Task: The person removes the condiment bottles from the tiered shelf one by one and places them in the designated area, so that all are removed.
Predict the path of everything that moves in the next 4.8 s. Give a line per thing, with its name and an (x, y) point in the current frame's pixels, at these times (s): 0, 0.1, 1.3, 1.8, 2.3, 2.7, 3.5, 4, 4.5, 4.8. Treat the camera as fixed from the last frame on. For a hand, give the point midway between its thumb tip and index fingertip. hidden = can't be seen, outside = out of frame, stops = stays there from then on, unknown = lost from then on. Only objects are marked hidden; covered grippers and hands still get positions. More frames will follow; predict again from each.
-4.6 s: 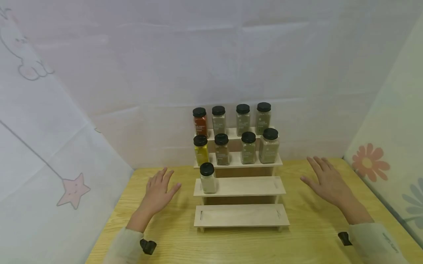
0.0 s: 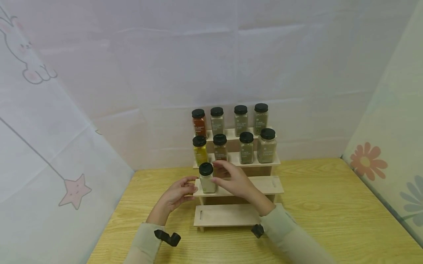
small spice jar with cream powder and black lid: (208, 178) (208, 178) (207, 179) (209, 179) (220, 180) (233, 178) (272, 172) (288, 170) (294, 169) (295, 169)
right hand: (206, 171) (205, 171) (198, 172) (199, 174) (210, 174) (223, 172) (265, 165) (282, 162) (288, 161) (289, 163)

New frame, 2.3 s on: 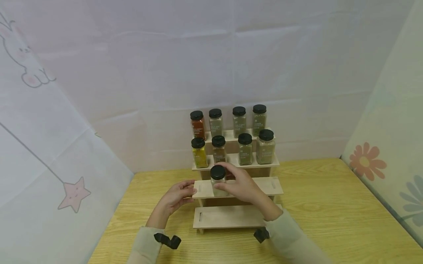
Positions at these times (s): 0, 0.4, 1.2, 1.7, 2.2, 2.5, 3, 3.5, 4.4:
small spice jar with cream powder and black lid: (219, 181) (231, 180) (271, 173) (287, 170) (293, 170) (294, 170) (292, 172) (291, 176) (290, 178)
right hand: (208, 175) (222, 174) (264, 166) (281, 163) (287, 162) (288, 163) (285, 166) (284, 169) (283, 172)

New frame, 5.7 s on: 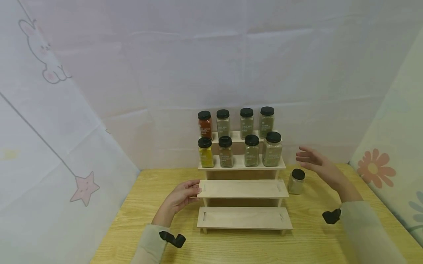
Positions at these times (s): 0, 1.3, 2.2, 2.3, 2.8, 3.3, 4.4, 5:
large spice jar with tan powder and black lid: (272, 150) (272, 150) (272, 150) (272, 150) (272, 150) (274, 151) (301, 154) (315, 159)
right hand: (295, 155) (277, 141) (269, 141) (268, 142) (266, 142) (268, 142) (298, 146) (312, 152)

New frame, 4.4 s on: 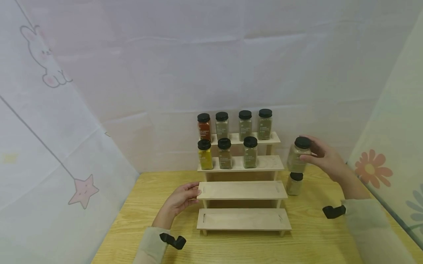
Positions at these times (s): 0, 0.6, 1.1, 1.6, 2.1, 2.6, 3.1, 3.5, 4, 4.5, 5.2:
large spice jar with tan powder and black lid: (299, 155) (312, 160) (316, 164) (318, 168) (317, 173) (314, 178) stops
right hand: (296, 147) (309, 152) (315, 156) (315, 162) (314, 166) (312, 170) (309, 173) (310, 174) (309, 175) (311, 170) (302, 148)

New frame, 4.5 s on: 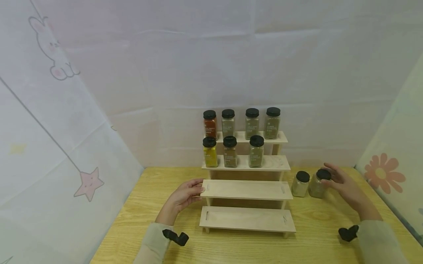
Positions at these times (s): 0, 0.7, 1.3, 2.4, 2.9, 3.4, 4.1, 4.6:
right hand: (318, 171) (310, 149) (290, 145) (264, 143) (257, 142) (253, 143) stops

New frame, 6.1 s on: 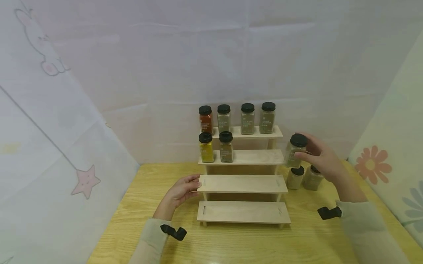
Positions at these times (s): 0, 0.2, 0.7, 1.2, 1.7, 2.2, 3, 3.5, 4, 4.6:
spice jar with green herbs and black lid: (295, 150) (305, 153) (325, 160) (336, 166) (340, 171) (338, 174) (333, 177) stops
right hand: (290, 144) (301, 146) (323, 154) (333, 159) (337, 164) (334, 168) (330, 170) (329, 172) (332, 169) (334, 142)

